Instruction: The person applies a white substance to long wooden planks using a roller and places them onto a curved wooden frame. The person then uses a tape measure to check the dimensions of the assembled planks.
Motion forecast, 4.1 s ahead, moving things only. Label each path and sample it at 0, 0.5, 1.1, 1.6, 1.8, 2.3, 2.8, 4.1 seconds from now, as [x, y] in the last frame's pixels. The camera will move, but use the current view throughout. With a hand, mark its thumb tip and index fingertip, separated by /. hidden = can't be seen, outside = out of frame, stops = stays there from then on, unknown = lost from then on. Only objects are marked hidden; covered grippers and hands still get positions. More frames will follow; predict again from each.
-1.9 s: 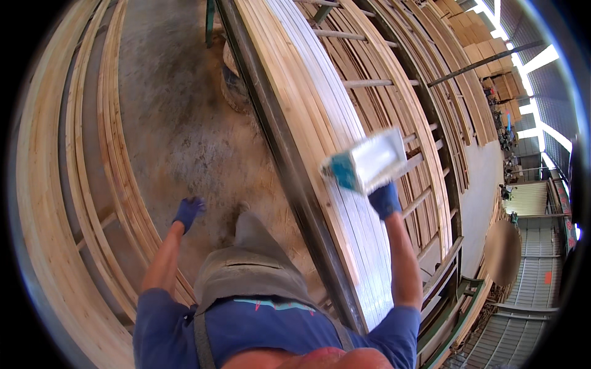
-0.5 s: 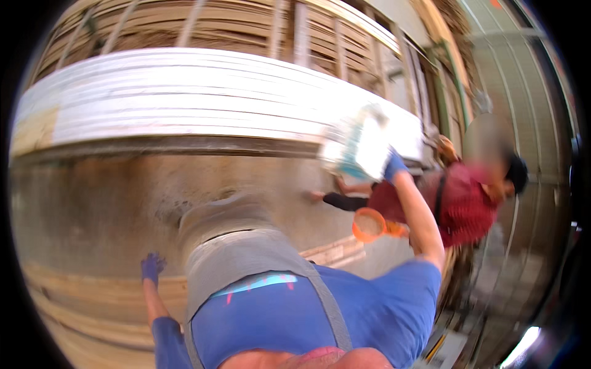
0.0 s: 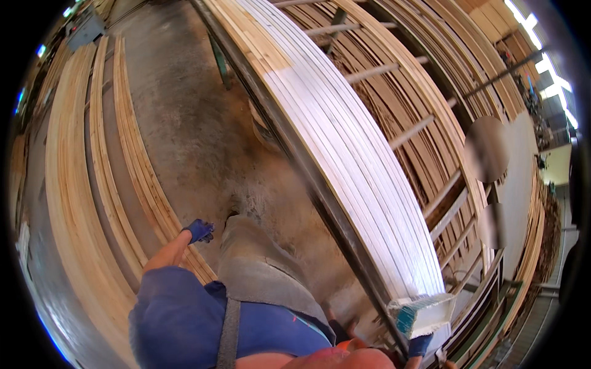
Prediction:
white and teal glue roller box: [423, 315] [321, 73] outside outside outside [216, 0] [297, 139] outside
left hand: [214, 224]/[214, 231] [170, 195]/[172, 198] [150, 121]/[154, 125] [135, 80]/[140, 84] [132, 72]/[136, 77] [154, 57]/[156, 63] [168, 63]/[167, 68] [150, 34]/[152, 36]
right hand: [428, 302]/[435, 294] [325, 81]/[326, 78] outside outside outside [213, 5]/[217, 7] [280, 139]/[295, 138] outside

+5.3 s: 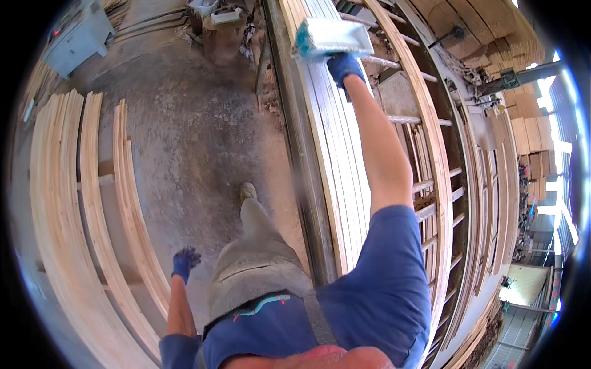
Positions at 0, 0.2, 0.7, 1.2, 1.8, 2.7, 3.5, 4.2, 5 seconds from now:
white and teal glue roller box: [332, 39] [325, 24] [354, 199] [361, 368] outside [388, 168] [373, 160] outside outside
left hand: [189, 246]/[194, 248] [180, 256]/[185, 259] [178, 228]/[182, 231] [194, 266]/[193, 268] [216, 300]/[216, 304] [179, 219]/[183, 222] [157, 184]/[159, 190] [191, 80]/[194, 86] [164, 51]/[168, 55]
right hand: [330, 58]/[333, 49] [323, 45]/[324, 39] [343, 216]/[343, 208] [350, 366]/[353, 363] outside [374, 189]/[376, 185] [370, 185]/[376, 179] [310, 10]/[312, 12] outside

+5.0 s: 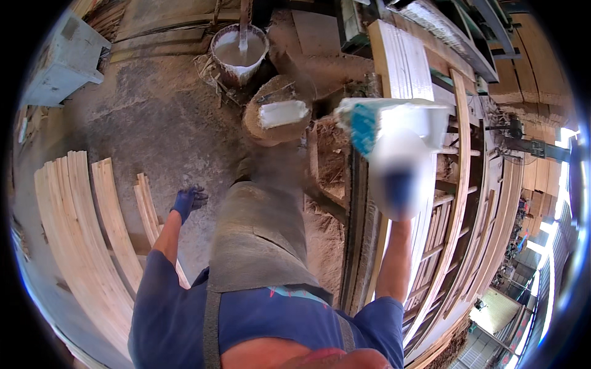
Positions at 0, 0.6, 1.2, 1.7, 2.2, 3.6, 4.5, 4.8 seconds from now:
white and teal glue roller box: [392, 127] [287, 106] [295, 106] [295, 106] [295, 106] [295, 106] hidden hidden
small bunch of glue-edged planks: [420, 226] [420, 226] [420, 226] [420, 226] [422, 205] [430, 221] [434, 224] [452, 201]
left hand: [196, 190]/[203, 192] [180, 243]/[187, 250] [197, 185]/[201, 192] [254, 176]/[254, 179] [414, 116]/[409, 112] [428, 165]/[425, 154] [448, 152]/[437, 150] [460, 155]/[447, 149]
right hand: [379, 154]/[382, 148] [288, 126]/[291, 122] [301, 181]/[303, 180] [441, 270]/[437, 262] [403, 240]/[398, 242] [412, 238]/[404, 247] [429, 243]/[422, 234] [444, 236]/[440, 229]

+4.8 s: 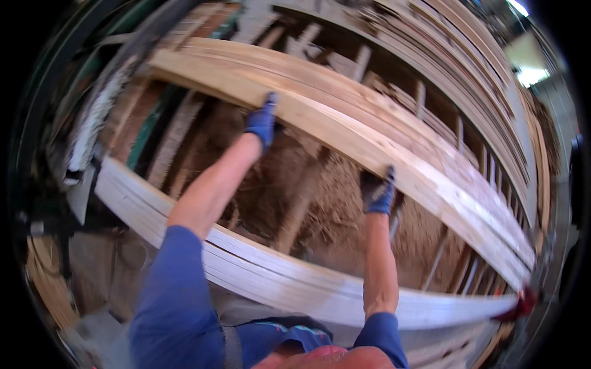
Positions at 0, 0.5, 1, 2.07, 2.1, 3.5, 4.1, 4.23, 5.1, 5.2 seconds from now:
small bunch of glue-edged planks: [346, 129] [326, 139] [330, 143] [341, 156] [343, 156] [365, 107] [367, 118] stops
large bunch of glue-edged planks: [295, 286] [295, 286] [295, 286] [295, 286] [295, 286] [295, 286] [263, 264] [272, 255] [337, 224] [335, 222]
left hand: [274, 93]/[271, 101] [269, 105]/[272, 116] [270, 123]/[274, 131] [266, 135]/[273, 147] [264, 136]/[271, 148] [297, 206]/[299, 211] [241, 287]/[249, 289] [245, 275]/[252, 273] [236, 224]/[241, 213] [237, 222]/[242, 211]
right hand: [393, 167]/[383, 160] [388, 175]/[380, 170] [383, 184]/[374, 184] [386, 199]/[371, 201] [388, 199]/[370, 202] [395, 140]/[388, 144] [340, 254]/[336, 263] [346, 243]/[345, 249] [354, 273]/[350, 265] [354, 270]/[351, 264]

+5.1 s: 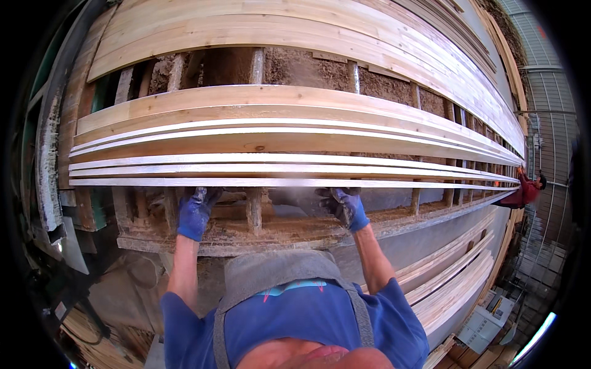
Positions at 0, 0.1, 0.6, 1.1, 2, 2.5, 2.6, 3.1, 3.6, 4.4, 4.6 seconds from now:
large bunch of glue-edged planks: [295, 143] [293, 142] [268, 137] [258, 115] [269, 201] [259, 191] [259, 185] [236, 176] [267, 117] [249, 108] [256, 129]
long pale wooden plank: [286, 183] [285, 180] [261, 167] [257, 123] [264, 216] [260, 208] [266, 206] [256, 202] [265, 145] [262, 135] [256, 149]
left hand: [201, 187]/[202, 175] [201, 185]/[202, 173] [170, 167]/[188, 154] [170, 123]/[183, 109] [176, 210]/[192, 196] [182, 206]/[193, 198] [183, 209]/[193, 200] [188, 204]/[192, 199] [187, 145]/[193, 144] [186, 163]/[194, 160] [177, 179]/[191, 181]
right hand: [337, 188]/[331, 182] [337, 185]/[332, 180] [346, 168]/[329, 155] [344, 133]/[331, 122] [325, 235]/[307, 230] [285, 177]/[292, 141] [283, 156]/[289, 119] [305, 125]/[312, 99] [333, 177]/[321, 175] [365, 161]/[351, 157] [340, 165]/[323, 171]

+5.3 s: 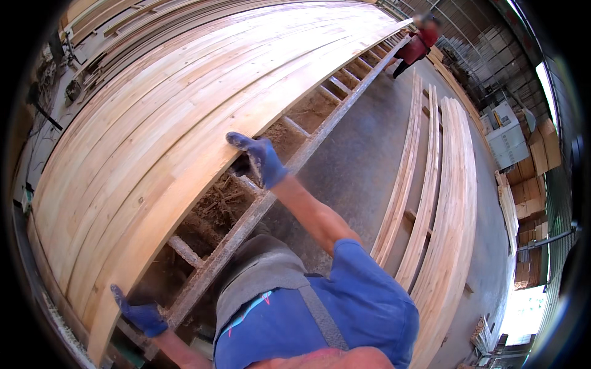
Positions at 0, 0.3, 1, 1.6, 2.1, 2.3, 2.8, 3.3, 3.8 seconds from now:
long pale wooden plank: [222, 148] [221, 173] [284, 155] [267, 155] [237, 170] [231, 190] [256, 173] stops
long pale wooden plank: hidden hidden [268, 124] [268, 124] [268, 124] [268, 124] [213, 162] [233, 134] [235, 144]
left hand: [115, 289]/[121, 278] [134, 284]/[146, 280] [149, 290]/[158, 285] [144, 294]/[154, 287] [136, 291]/[143, 284] [151, 293]/[160, 292] [172, 290]/[186, 286] [142, 264]/[161, 251] [135, 264]/[144, 262]
right hand: [233, 137]/[229, 143] [240, 148]/[239, 165] [264, 172]/[258, 175] [250, 172]/[246, 172] [236, 171]/[233, 184] [236, 215]/[242, 223] [258, 121]/[263, 130] [265, 112]/[267, 117] [275, 126]/[275, 134]

